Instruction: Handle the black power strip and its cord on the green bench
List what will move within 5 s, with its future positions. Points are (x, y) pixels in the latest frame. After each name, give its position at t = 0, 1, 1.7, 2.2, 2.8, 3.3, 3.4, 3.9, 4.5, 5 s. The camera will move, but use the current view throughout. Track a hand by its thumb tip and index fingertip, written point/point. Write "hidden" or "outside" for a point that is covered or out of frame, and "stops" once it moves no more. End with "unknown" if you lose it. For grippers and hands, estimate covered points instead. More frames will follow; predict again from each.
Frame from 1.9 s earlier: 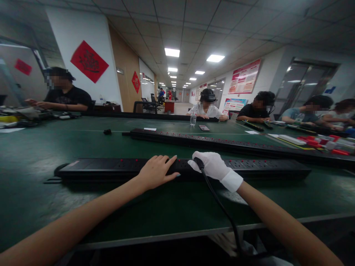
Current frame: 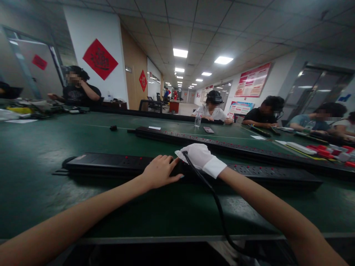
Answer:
black power plug with cord: (186, 156) (188, 166) stops
right hand: (177, 153)/(185, 156) (182, 161)/(185, 159) stops

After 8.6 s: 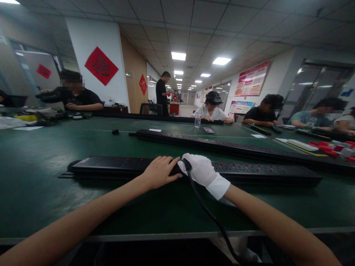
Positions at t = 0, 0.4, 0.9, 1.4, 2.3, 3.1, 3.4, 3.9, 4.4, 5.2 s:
black power plug with cord: (187, 166) (188, 166) (188, 166) (192, 167) (190, 168) (198, 167) (201, 150) (181, 163) (181, 167) (181, 167)
right hand: (182, 162)/(186, 161) (182, 162)/(186, 161) (183, 163)/(186, 161) (185, 163)/(189, 162) (184, 160)/(189, 162) (192, 160)/(196, 163) (191, 148)/(192, 152) (175, 159)/(178, 158) (176, 163)/(177, 160) (176, 164)/(178, 160)

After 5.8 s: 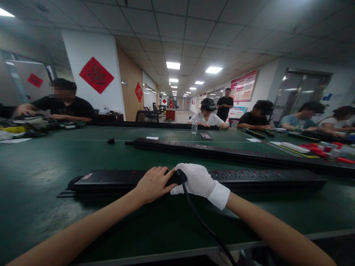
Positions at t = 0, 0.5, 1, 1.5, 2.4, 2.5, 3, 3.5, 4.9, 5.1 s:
right hand: (174, 191)/(178, 171) (174, 190)/(177, 171) (174, 188)/(177, 172) stops

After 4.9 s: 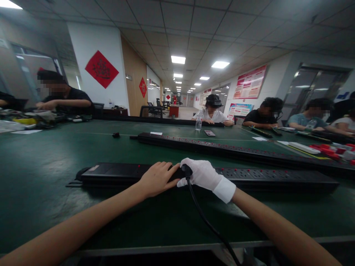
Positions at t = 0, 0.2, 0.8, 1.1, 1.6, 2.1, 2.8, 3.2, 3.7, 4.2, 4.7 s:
black power plug with cord: (187, 171) (188, 171) (199, 156) (193, 156) (175, 161) (173, 167) (170, 167) (169, 169) (172, 171) stops
left hand: (180, 179)/(180, 165) (180, 179)/(180, 165) (176, 182)/(174, 155) (172, 182)/(169, 160) (165, 183)/(162, 169) (165, 183)/(162, 169) (165, 183)/(163, 169) (166, 182)/(163, 169) (166, 183)/(164, 168) stops
right hand: (180, 183)/(183, 166) (181, 183)/(183, 166) (187, 161)/(185, 158) (186, 153)/(182, 160) (168, 165)/(174, 163) (165, 167)/(174, 163) (163, 167)/(173, 162) (164, 169)/(173, 164) (167, 172)/(171, 163) (170, 173)/(171, 161) (170, 173)/(171, 161)

